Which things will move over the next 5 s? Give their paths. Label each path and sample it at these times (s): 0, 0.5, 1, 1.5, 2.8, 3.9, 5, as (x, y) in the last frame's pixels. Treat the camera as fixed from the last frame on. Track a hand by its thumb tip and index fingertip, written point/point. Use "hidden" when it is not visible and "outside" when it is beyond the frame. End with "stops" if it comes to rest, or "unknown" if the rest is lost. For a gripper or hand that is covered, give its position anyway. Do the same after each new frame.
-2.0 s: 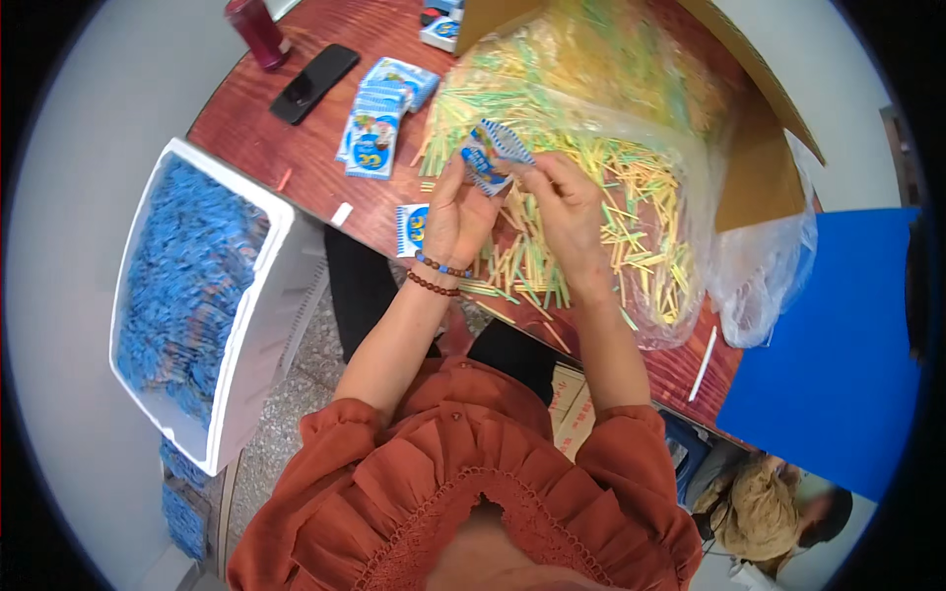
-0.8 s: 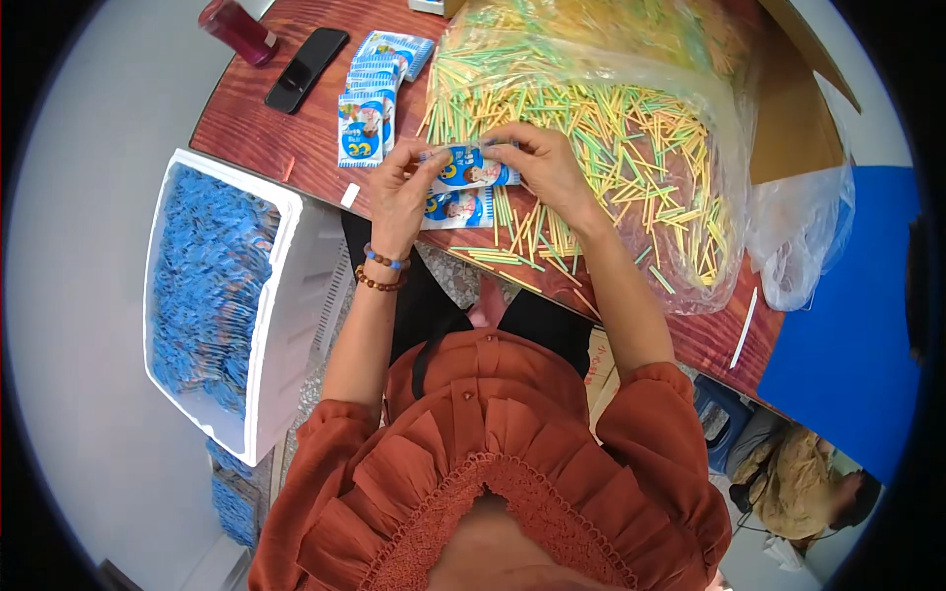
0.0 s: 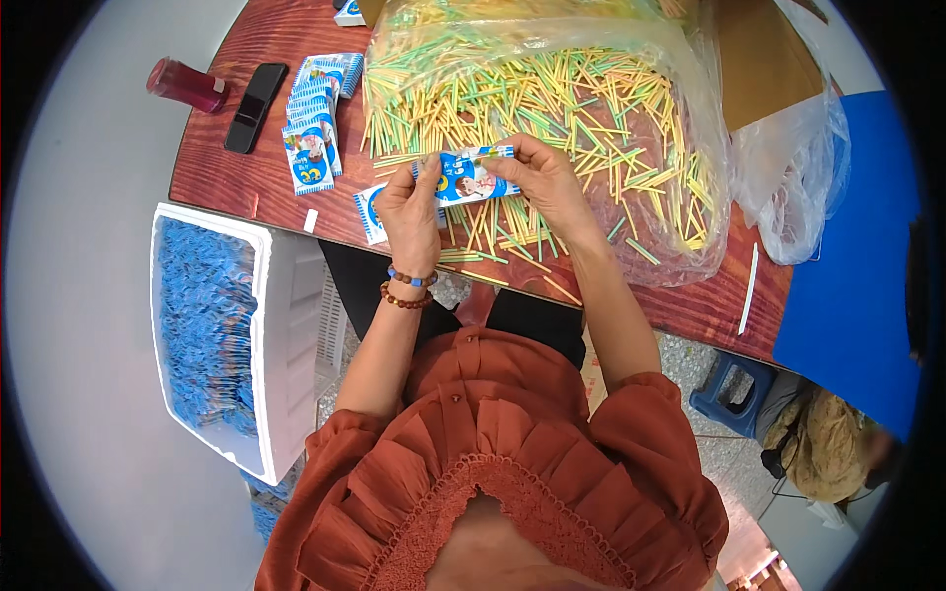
blue and white candy packet: (466, 176) (466, 174) (457, 169) (429, 170) (468, 162) (458, 163) (438, 157)
bunch of yellow and green candy sticks: hidden hidden hidden (588, 95) (582, 123) (519, 129) hidden
left hand: (430, 162)/(440, 158) (430, 156)/(445, 160) (417, 159)/(437, 167) (400, 161)/(420, 169) (433, 156)/(456, 161) (431, 152)/(456, 155) (418, 147)/(443, 133)
right hand: (490, 159)/(484, 167) (504, 193)/(494, 164) (561, 71)/(571, 78) (575, 78)/(589, 71) (579, 106)/(566, 97) (526, 105)/(496, 108) (462, 117)/(443, 82)

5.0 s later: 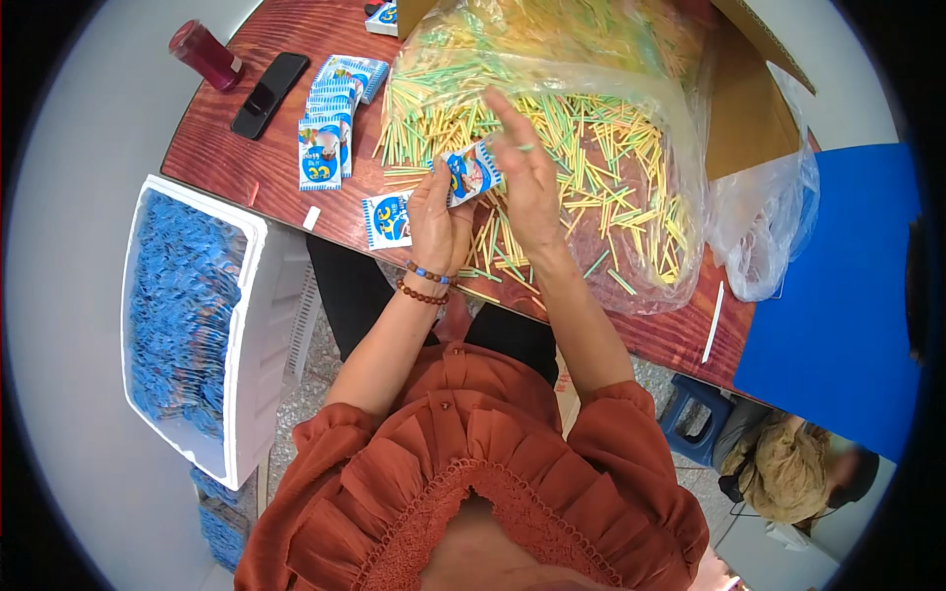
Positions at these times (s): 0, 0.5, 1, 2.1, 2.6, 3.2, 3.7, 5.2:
blue and white candy packet: (469, 173) (403, 149) (322, 162) stops
blue and white candy packet: (396, 219) (396, 219) (396, 219) (443, 188) (483, 196) (502, 207) (489, 205) (483, 200)
left hand: (435, 162)/(459, 153) (372, 155)/(392, 137) (286, 206)/(279, 197) (421, 171)/(425, 170) (439, 172)/(458, 182) (467, 182)/(478, 182) (456, 182)/(466, 195) (452, 183)/(467, 187)
right hand: (493, 140)/(477, 105) (415, 166)/(423, 145) (335, 147)/(341, 133) (465, 185)/(463, 186) (523, 184)/(513, 194) (510, 232)/(497, 216) (619, 120)/(616, 104) (597, 143)/(584, 141)

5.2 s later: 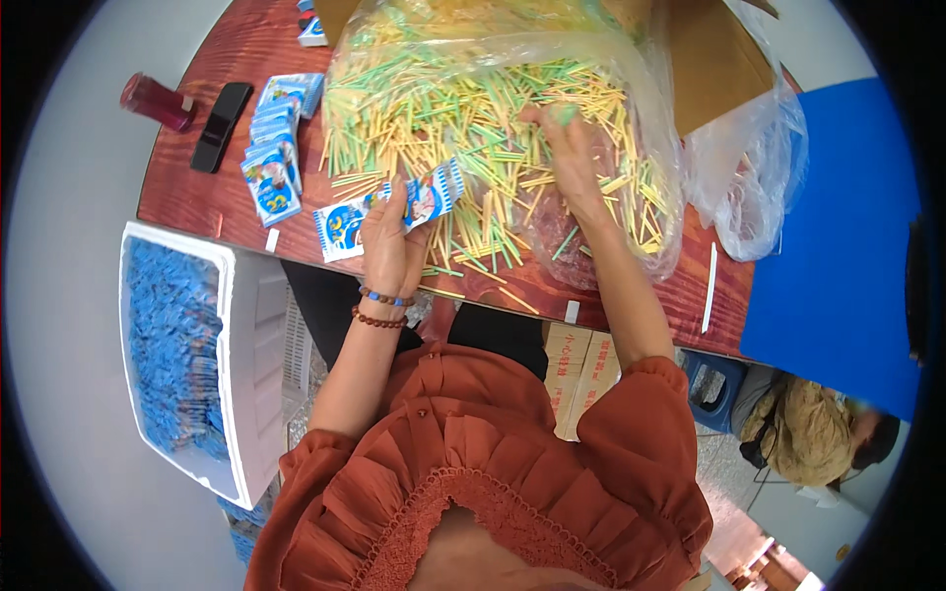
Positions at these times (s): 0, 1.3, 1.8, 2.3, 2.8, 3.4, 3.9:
blue and white candy packet: (424, 197) (412, 173) (371, 159) (278, 187) (272, 198) stops
blue and white candy packet: (346, 229) (346, 229) (346, 229) (346, 229) (344, 204) (393, 197) (414, 187)
bunch of yellow and green candy sticks: (559, 117) (453, 144) hidden hidden hidden hidden hidden
left hand: (397, 184)/(414, 185) (374, 169)/(395, 159) (342, 174)/(359, 157) (262, 221)/(258, 212) (282, 217)/(272, 206) (377, 182)/(382, 175) (376, 178)/(399, 184)
right hand: (547, 114)/(535, 115) (468, 116)/(449, 86) (384, 169)/(379, 147) (286, 169)/(296, 162) (377, 194)/(387, 186) (422, 184)/(426, 187) (479, 177)/(466, 162)

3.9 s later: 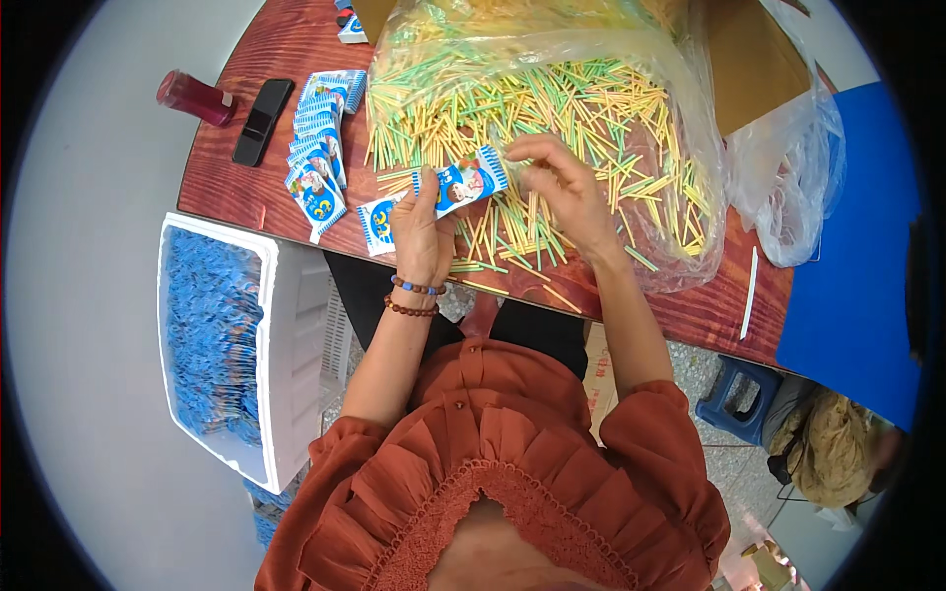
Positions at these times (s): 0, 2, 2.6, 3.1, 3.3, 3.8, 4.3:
blue and white candy packet: (461, 182) (469, 181) (451, 185) (448, 173) (458, 178) (450, 175) (405, 178)
bunch of yellow and green candy sticks: hidden (593, 109) (501, 150) hidden hidden hidden hidden
small bunch of yellow candy sticks: hidden hidden hidden hidden (601, 129) (526, 134) hidden
left hand: (422, 172)/(446, 178) (436, 175)/(459, 181) (423, 173)/(450, 169) (418, 171)/(449, 168) (424, 172)/(455, 172) (415, 174)/(445, 170) (388, 179)/(413, 159)
right hand: (525, 172)/(512, 158) (593, 90)/(575, 93) (494, 150)/(479, 129) (585, 123)/(578, 110) (605, 137)/(611, 134) (528, 131)/(531, 130) (452, 146)/(445, 125)

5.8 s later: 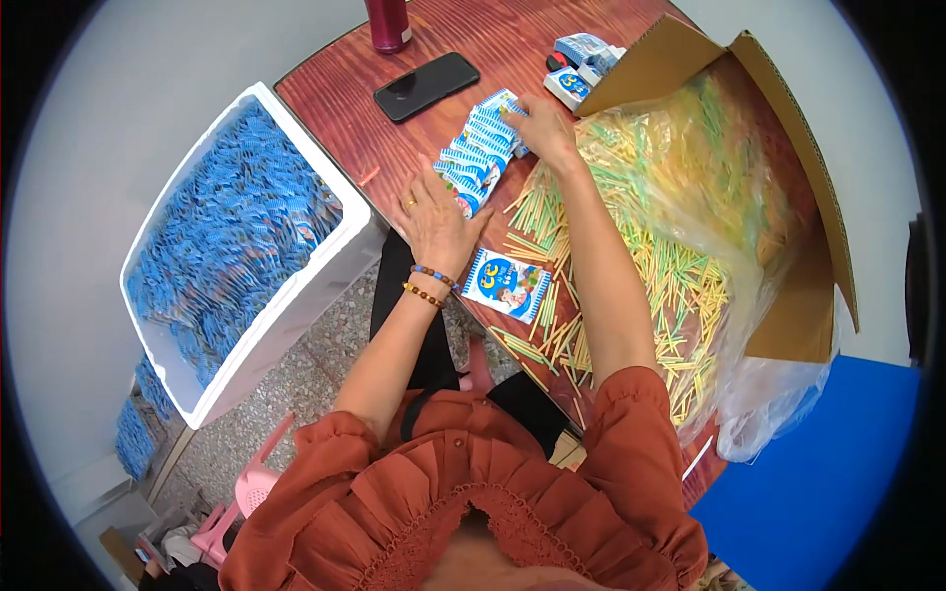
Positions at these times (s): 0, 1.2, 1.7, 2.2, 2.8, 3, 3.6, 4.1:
stack of blue and white candy packets: (477, 154) (451, 204) (453, 191) (217, 287) (209, 304) (209, 304) hidden hidden
left hand: (486, 210)/(421, 157) (476, 219)/(412, 178) (469, 221)/(421, 171) (253, 300)/(199, 285) (224, 317)/(214, 313) (228, 315)/(213, 308) (223, 321)/(207, 328) (211, 325)/(199, 327)
right hand: (501, 117)/(514, 111) (440, 228)/(451, 177) (451, 212)/(456, 178) (221, 302)/(220, 263) (210, 312)/(207, 292) (211, 294)/(205, 281) (358, 260)/(349, 240) (528, 255)/(533, 244)

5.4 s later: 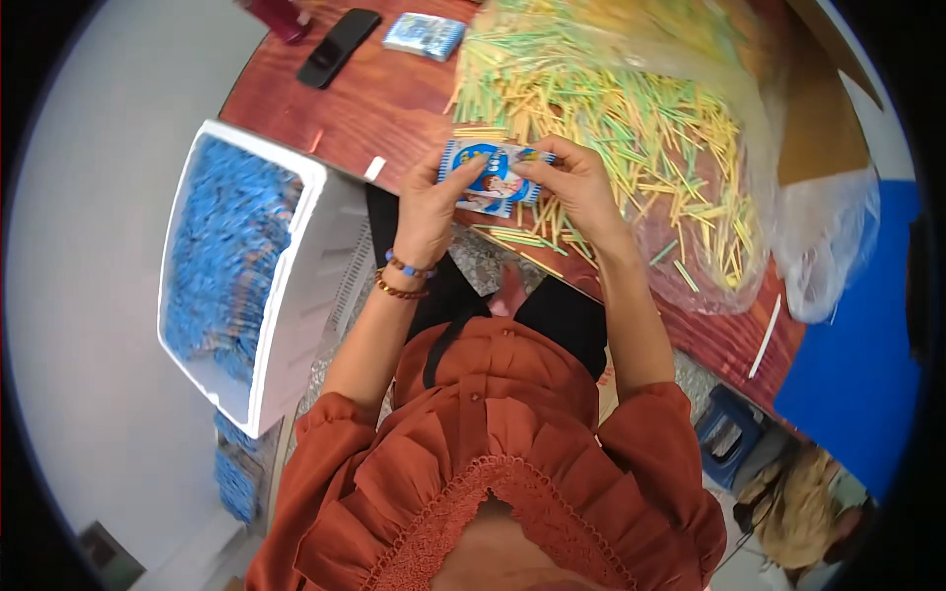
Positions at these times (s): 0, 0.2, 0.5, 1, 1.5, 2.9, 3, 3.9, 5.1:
blue and white candy packet: (494, 170) (513, 172) (512, 179) (513, 175) (518, 165) (513, 174) (520, 175) (521, 169) (540, 162)
bunch of yellow and green candy sticks: hidden hidden hidden hidden hidden (655, 128) (662, 133) (669, 152) (616, 143)
left hand: (481, 162)/(486, 153) (500, 160)/(505, 152) (500, 162)/(503, 152) (495, 156)/(499, 149) (487, 147)/(504, 152) (478, 153)/(498, 160) (482, 155)/(501, 160) (488, 151)/(508, 157) (507, 144)/(530, 149)
right hand: (523, 168)/(523, 164) (538, 169)/(536, 159) (541, 175)/(536, 172) (543, 169)/(539, 173) (579, 174)/(577, 162) (654, 120)/(656, 132) (667, 125)/(665, 130) (657, 145)/(647, 143) (607, 135)/(578, 108)

